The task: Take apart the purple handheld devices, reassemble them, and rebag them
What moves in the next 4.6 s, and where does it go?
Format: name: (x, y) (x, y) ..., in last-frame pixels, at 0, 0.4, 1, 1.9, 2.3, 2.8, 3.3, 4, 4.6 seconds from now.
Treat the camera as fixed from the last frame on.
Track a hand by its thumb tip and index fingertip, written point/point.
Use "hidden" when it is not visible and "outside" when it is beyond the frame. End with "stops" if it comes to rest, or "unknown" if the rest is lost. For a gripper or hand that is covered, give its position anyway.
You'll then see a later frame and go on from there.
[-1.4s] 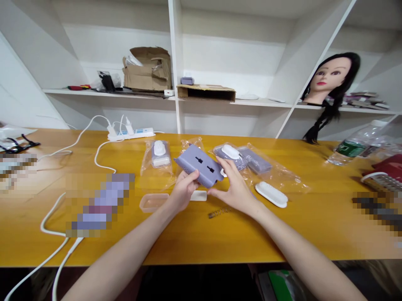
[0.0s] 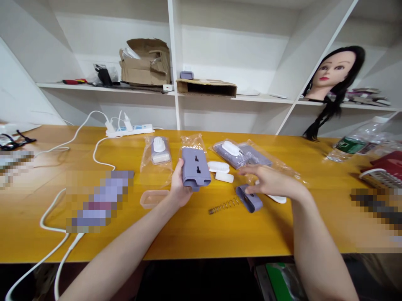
purple device body with two slots: (195, 167) (194, 167) (181, 162) (189, 163) (191, 161) (194, 161) (199, 165) stops
purple end cap with spring: (249, 198) (245, 197) (239, 181) (217, 181) (219, 175) (225, 171) (224, 182) (226, 180) (227, 180)
left hand: (183, 158)/(200, 159) (182, 158)/(200, 158) (170, 159)/(179, 154) (186, 163)/(188, 153) (191, 166)/(194, 153) (191, 169)/(197, 155) (196, 174)/(200, 166) (203, 171)/(201, 162) (201, 172)/(201, 161)
right hand: (245, 193)/(234, 177) (252, 212)/(241, 193) (240, 195)/(233, 178) (208, 193)/(213, 165) (209, 190)/(217, 160) (217, 182)/(223, 158) (219, 177)/(220, 166) (213, 187)/(219, 164) (214, 187)/(220, 164)

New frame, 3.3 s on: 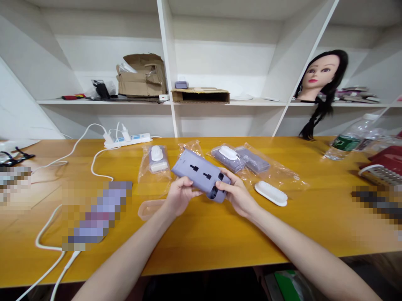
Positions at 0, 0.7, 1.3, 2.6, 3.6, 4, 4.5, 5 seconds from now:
purple device body with two slots: (195, 172) (194, 173) (194, 173) (198, 177) (195, 177) (195, 178) (194, 165) (184, 172)
purple end cap with spring: (220, 188) (222, 185) (223, 185) (223, 188) (219, 188) (220, 190) (220, 180) (208, 185)
left hand: (193, 181)/(196, 172) (199, 178)/(198, 168) (197, 178)/(198, 168) (206, 186)/(205, 172) (204, 181)/(202, 172) (205, 183)/(204, 174) (197, 171)/(195, 163) (189, 172)/(195, 162)
right hand: (215, 182)/(216, 171) (210, 193)/(216, 169) (211, 193)/(217, 170) (209, 194)/(217, 168) (204, 201)/(218, 166) (204, 201)/(219, 165) (209, 189)/(214, 172) (200, 208)/(212, 165)

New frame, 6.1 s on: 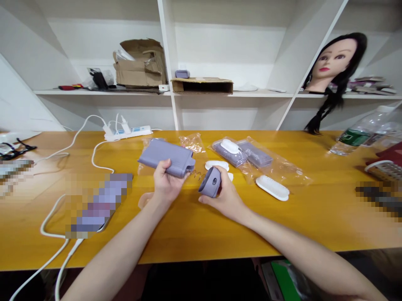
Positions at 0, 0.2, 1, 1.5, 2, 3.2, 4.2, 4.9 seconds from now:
purple device body with two slots: (166, 157) (165, 158) (170, 158) (166, 155) (159, 153) (167, 162) (176, 164) (178, 166)
purple end cap with spring: (210, 182) (211, 180) (214, 178) (227, 163) (223, 171) (211, 182) (204, 187) (207, 182)
left hand: (174, 159)/(180, 147) (170, 157)/(175, 145) (176, 159)/(176, 152) (172, 157)/(168, 153) (149, 149)/(158, 143) (151, 154)/(164, 147) (163, 157)/(179, 149) (174, 160)/(181, 153)
right hand: (200, 199)/(211, 167) (204, 197)/(211, 165) (209, 196)/(210, 165) (224, 178)/(224, 155) (222, 181)/(219, 165) (206, 194)/(207, 174) (197, 201)/(200, 177) (198, 198)/(207, 169)

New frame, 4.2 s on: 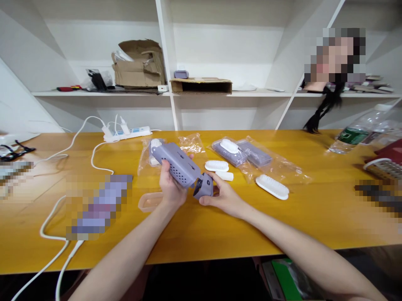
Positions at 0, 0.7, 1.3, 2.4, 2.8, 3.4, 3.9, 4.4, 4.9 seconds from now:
purple device body with two slots: (177, 164) (178, 167) (181, 165) (195, 162) (192, 165) (184, 167) stops
purple end cap with spring: (204, 186) (207, 182) (210, 180) (217, 190) (213, 190) (219, 175) stops
left hand: (163, 157)/(179, 150) (174, 160)/(181, 153) (178, 162)/(184, 153) (202, 173)/(204, 166) (207, 181)/(205, 168) (200, 177)/(201, 165) (195, 171)/(201, 161) (197, 175)/(200, 162) (195, 180)/(200, 173)
right hand: (197, 201)/(200, 177) (199, 198)/(207, 169) (202, 197)/(211, 166) (214, 173)/(210, 170) (211, 193)/(209, 171) (211, 187)/(218, 163) stops

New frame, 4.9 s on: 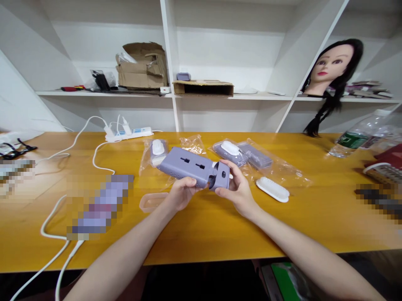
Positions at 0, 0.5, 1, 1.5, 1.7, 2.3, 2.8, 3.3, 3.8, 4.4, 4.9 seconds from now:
purple device body with two slots: (186, 167) (187, 168) (193, 172) (194, 172) (195, 172) (195, 171) (193, 167) (192, 170) (193, 174) (189, 170) (188, 169)
purple end cap with spring: (220, 176) (220, 180) (222, 184) (223, 185) (224, 187) (223, 186) (218, 181) (218, 183) (221, 186) (215, 179) (214, 181)
left hand: (197, 181)/(201, 174) (196, 184)/(197, 176) (207, 191)/(208, 168) (211, 196)/(213, 174) (210, 197)/(213, 177) (211, 195)/(212, 183) (192, 162)/(197, 159) (189, 164)/(193, 161) (193, 170)/(199, 168) (189, 164)/(192, 163) (191, 164)/(187, 161)
right hand: (214, 189)/(221, 162) (213, 193)/(219, 163) (207, 199)/(221, 162) (207, 201)/(222, 165) (208, 203)/(221, 166) (206, 199)/(221, 166) (207, 193)/(219, 160) (203, 199)/(218, 166) (204, 200)/(221, 170) (209, 192)/(215, 166) (215, 185)/(212, 167)

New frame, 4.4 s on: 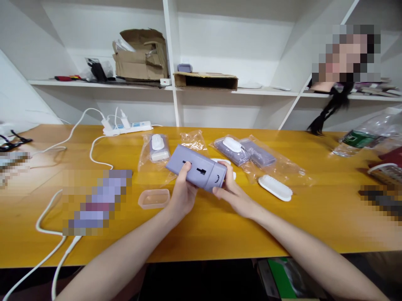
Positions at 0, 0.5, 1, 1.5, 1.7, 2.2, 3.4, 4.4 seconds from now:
purple end cap with spring: (217, 177) (216, 179) (220, 181) (217, 181) (217, 186) (220, 187) (208, 185) (216, 196)
left hand: (190, 161)/(194, 159) (192, 161)/(188, 157) (203, 171)/(193, 159) (189, 162)/(193, 159) (191, 167)/(196, 163) (194, 170)/(192, 165) (186, 162)/(192, 151) (195, 187)/(199, 165)
right hand: (211, 190)/(217, 163) (217, 183)/(214, 164) (222, 186)/(215, 168) (205, 198)/(216, 164) (206, 199)/(219, 167) (208, 203)/(221, 168) (198, 203)/(211, 166) (203, 213)/(215, 177)

